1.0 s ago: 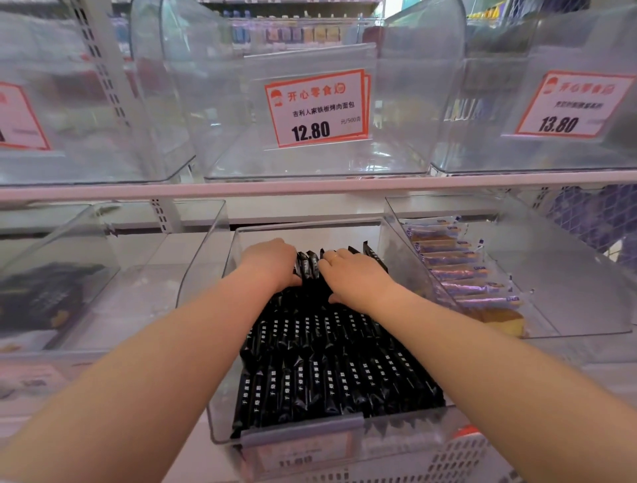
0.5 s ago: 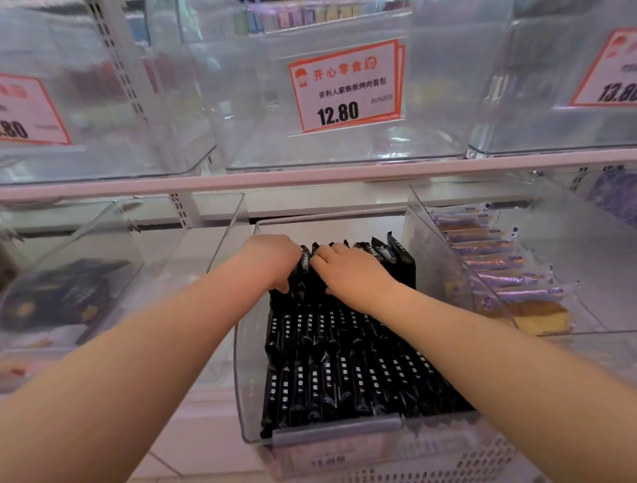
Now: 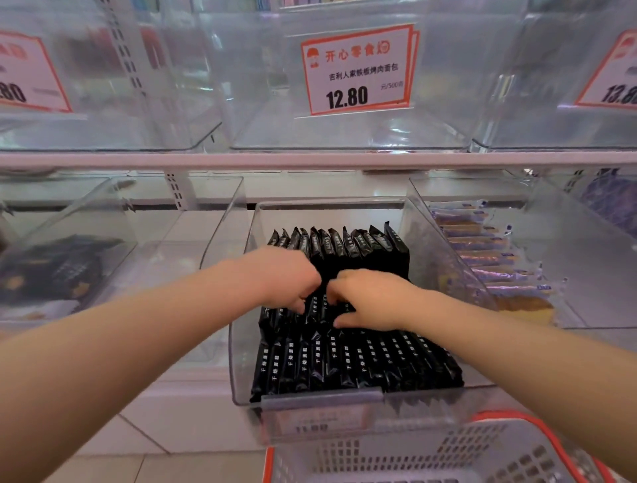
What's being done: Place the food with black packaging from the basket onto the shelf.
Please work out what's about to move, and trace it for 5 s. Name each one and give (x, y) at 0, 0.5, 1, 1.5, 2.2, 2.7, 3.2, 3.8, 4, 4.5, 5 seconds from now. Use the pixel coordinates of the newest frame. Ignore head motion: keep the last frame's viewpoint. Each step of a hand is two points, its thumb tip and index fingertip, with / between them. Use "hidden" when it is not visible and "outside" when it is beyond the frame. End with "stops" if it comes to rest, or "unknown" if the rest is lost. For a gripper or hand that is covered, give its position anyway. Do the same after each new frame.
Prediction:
clear plastic bin of black snack packets: (348, 319) (348, 319) (348, 319) (348, 319) (348, 319) (348, 319) (351, 313) (351, 278) (354, 280) (356, 272) (356, 272)
left hand: (307, 305)/(304, 286) (327, 329)/(328, 292) (367, 381)/(348, 333) (308, 372)/(315, 327) (275, 366)/(279, 335) (288, 338)/(287, 330) (317, 371)/(324, 348) (316, 330)/(320, 322) (327, 337)/(324, 325) (323, 245)/(319, 219) (330, 228)/(325, 215)
right hand: (327, 316)/(325, 293) (360, 363)/(352, 321) (390, 381)/(381, 333) (433, 342)/(405, 330) (319, 374)/(315, 349) (317, 356)/(325, 350) (412, 364)/(426, 363) (401, 330)/(410, 332) (401, 332)/(408, 333) (386, 242)/(380, 221) (376, 230)/(378, 215)

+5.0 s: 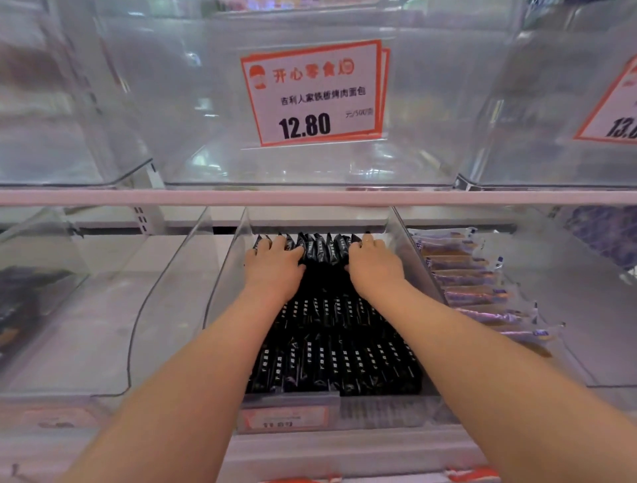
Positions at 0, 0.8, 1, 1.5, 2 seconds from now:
left hand: (305, 260)/(300, 244) (493, 313)/(492, 313) (470, 337)/(450, 313) (504, 338)/(485, 321) (439, 387)/(429, 376)
right hand: (355, 262)/(358, 245) (553, 328)/(540, 318) (535, 325)/(536, 328) (528, 394)/(514, 376) (477, 385)/(465, 376)

